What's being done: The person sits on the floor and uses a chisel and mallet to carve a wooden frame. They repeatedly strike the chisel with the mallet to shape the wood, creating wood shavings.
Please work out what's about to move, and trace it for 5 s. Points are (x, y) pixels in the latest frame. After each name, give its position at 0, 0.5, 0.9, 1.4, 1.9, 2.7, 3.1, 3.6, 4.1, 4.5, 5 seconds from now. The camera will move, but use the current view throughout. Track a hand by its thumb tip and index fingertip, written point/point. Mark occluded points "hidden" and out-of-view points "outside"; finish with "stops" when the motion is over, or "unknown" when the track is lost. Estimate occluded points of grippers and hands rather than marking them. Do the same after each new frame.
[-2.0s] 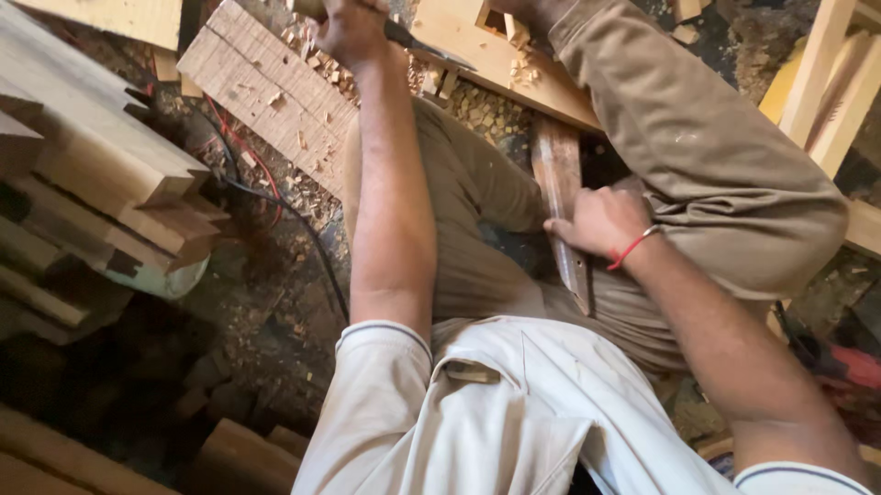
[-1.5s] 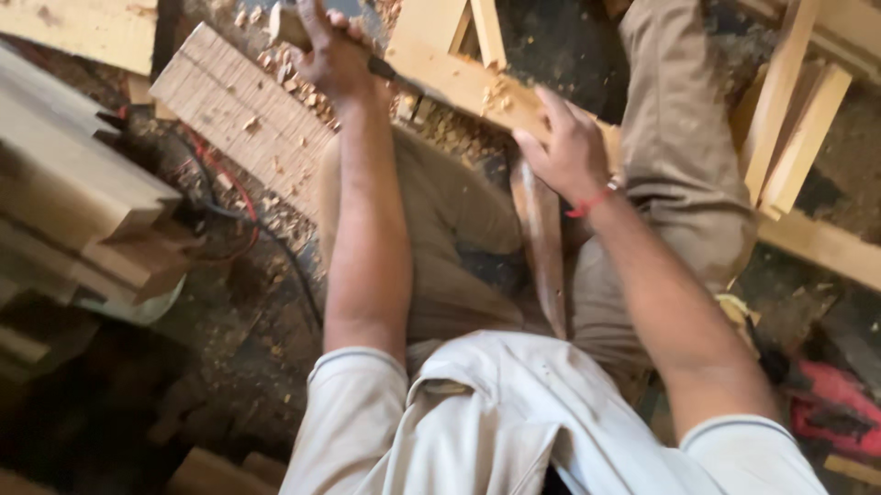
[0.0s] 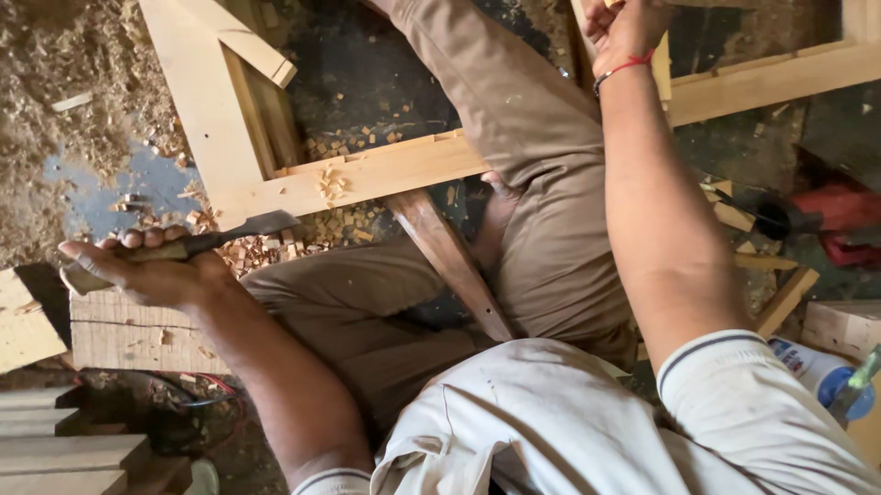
wooden-handled chisel: (186, 247) (185, 238) (179, 236) (151, 247) (85, 278) (84, 287) (63, 297) (67, 296) (94, 286) (96, 291) (80, 261)
thin pale wooden strip: (237, 34) (237, 34) (237, 34) (195, 90) (164, 133) (144, 211) (118, 230) (122, 249) (161, 236) (178, 249) (175, 230)
left hand: (64, 256)/(114, 240) (73, 241)/(115, 232) (61, 246)/(104, 231) (52, 244)/(80, 228) (9, 277)/(42, 267) (11, 291)/(40, 277) (22, 283)/(41, 271) (39, 277)/(63, 269) (73, 267)/(87, 263) (81, 264)/(91, 267) (74, 223)/(87, 246)
right hand: outside outside/(642, 8) outside (309, 44)/(338, 47) (275, 110)/(270, 89) (291, 183)/(293, 168) (263, 191)/(259, 171) (285, 212)/(253, 188) (289, 205)/(252, 169) (282, 209)/(242, 172) (279, 197)/(234, 165)

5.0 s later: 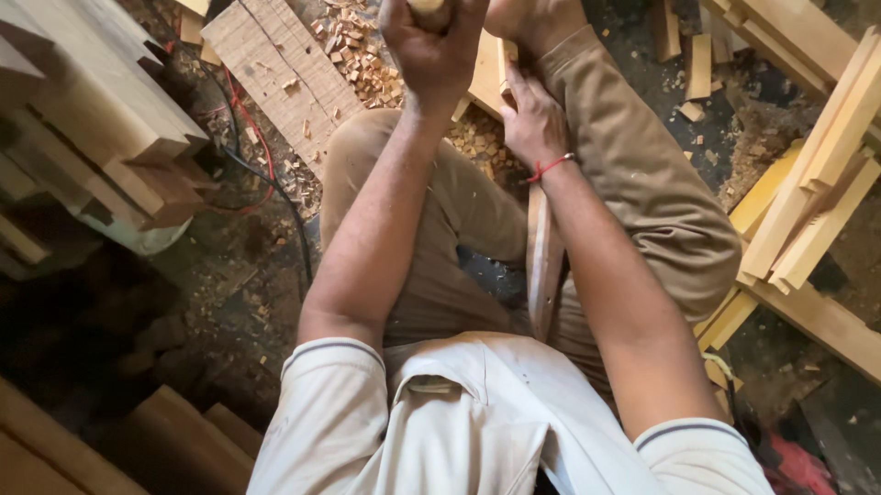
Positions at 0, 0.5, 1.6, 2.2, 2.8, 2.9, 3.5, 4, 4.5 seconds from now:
wooden-handled chisel: (432, 12) (453, 3) (466, 23) (488, 2) (496, 35) (493, 16) (492, 11) (492, 6) (500, 3)
tapered wooden mallet: (542, 247) (537, 237) (668, 131) (753, 53) (611, 22) (641, 13) (612, 28) (660, 34) (718, 40)
thin pale wooden strip: (505, 62) (507, 24) hidden hidden hidden hidden hidden hidden hidden
left hand: outside/(450, 7) outside (515, 12)/(501, 21) outside/(510, 7) (536, 20)/(527, 0) (536, 16)/outside (532, 36)/(533, 26) outside (537, 5)/outside
right hand: (502, 109)/(508, 56) (507, 239)/(555, 160) (630, 211)/(649, 154) (672, 92)/outside (700, 54)/outside (712, 44)/outside (695, 65)/outside (728, 58)/outside (731, 55)/outside

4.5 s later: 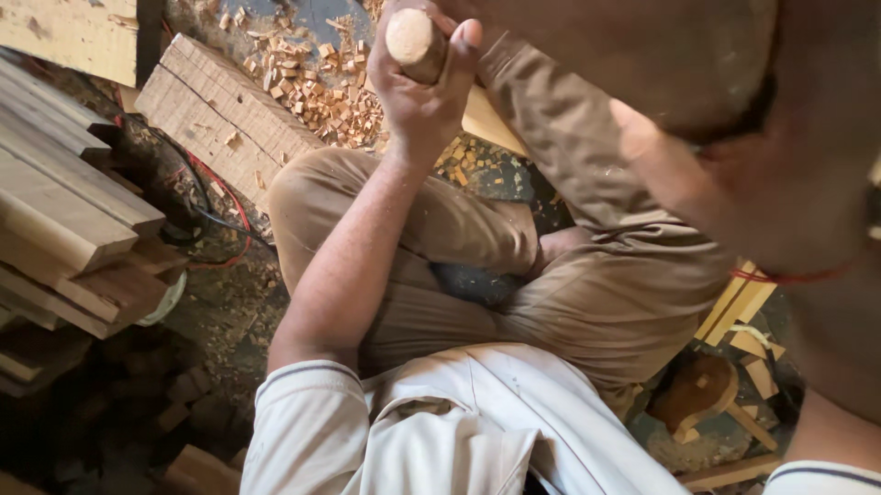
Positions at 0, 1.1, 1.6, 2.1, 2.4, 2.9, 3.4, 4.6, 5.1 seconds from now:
wooden-handled chisel: (420, 49) (421, 46) (414, 52) (386, 65) (368, 73) (391, 71) hidden (377, 79) (386, 81)
tapered wooden mallet: (661, 62) (586, 65) (637, 55) (522, 80) (568, 71) (605, 76) (510, 65) (670, 79) (653, 86)
left hand: (461, 42)/(441, 35) (461, 42)/(441, 38) (454, 45)/(435, 44) (474, 73)/(465, 56) (423, 56)/(402, 57) (441, 54)/(420, 57) (451, 71)/(436, 63) (432, 55)/(409, 54) (434, 58)/(410, 52)
right hand: (652, 116)/(640, 19) (608, 125)/(623, 17) (577, 101)/(557, 23) (606, 118)/(554, 48) (629, 134)/(638, 28) (672, 132)/(690, 12) (622, 112)/(589, 38) (677, 148)/(724, 43) (666, 150)/outside

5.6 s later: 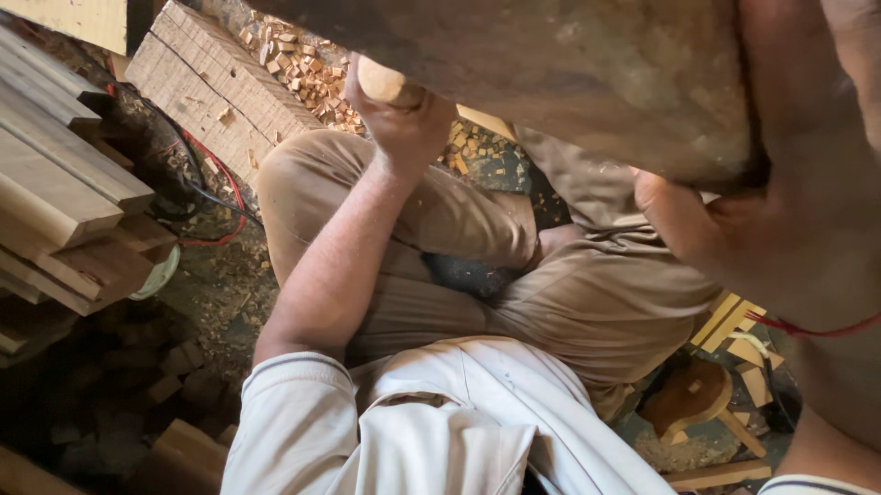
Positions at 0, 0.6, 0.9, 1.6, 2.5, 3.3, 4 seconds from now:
wooden-handled chisel: (391, 85) hidden hidden hidden hidden hidden (535, 196)
tapered wooden mallet: (606, 83) (569, 74) (548, 57) (479, 70) (470, 59) (556, 85) (589, 195)
left hand: (431, 87)/(399, 51) (432, 76)/(407, 44) (452, 74)/(440, 63) (454, 75)/(446, 65) (449, 71)/(444, 59) (452, 70)/(453, 57) (563, 166)/(553, 129)
right hand: (653, 170)/outside (652, 163)/outside (617, 95)/(560, 12) (621, 121)/(617, 27) (594, 95)/(567, 14) (607, 126)/(586, 61) (578, 279)/(546, 215)

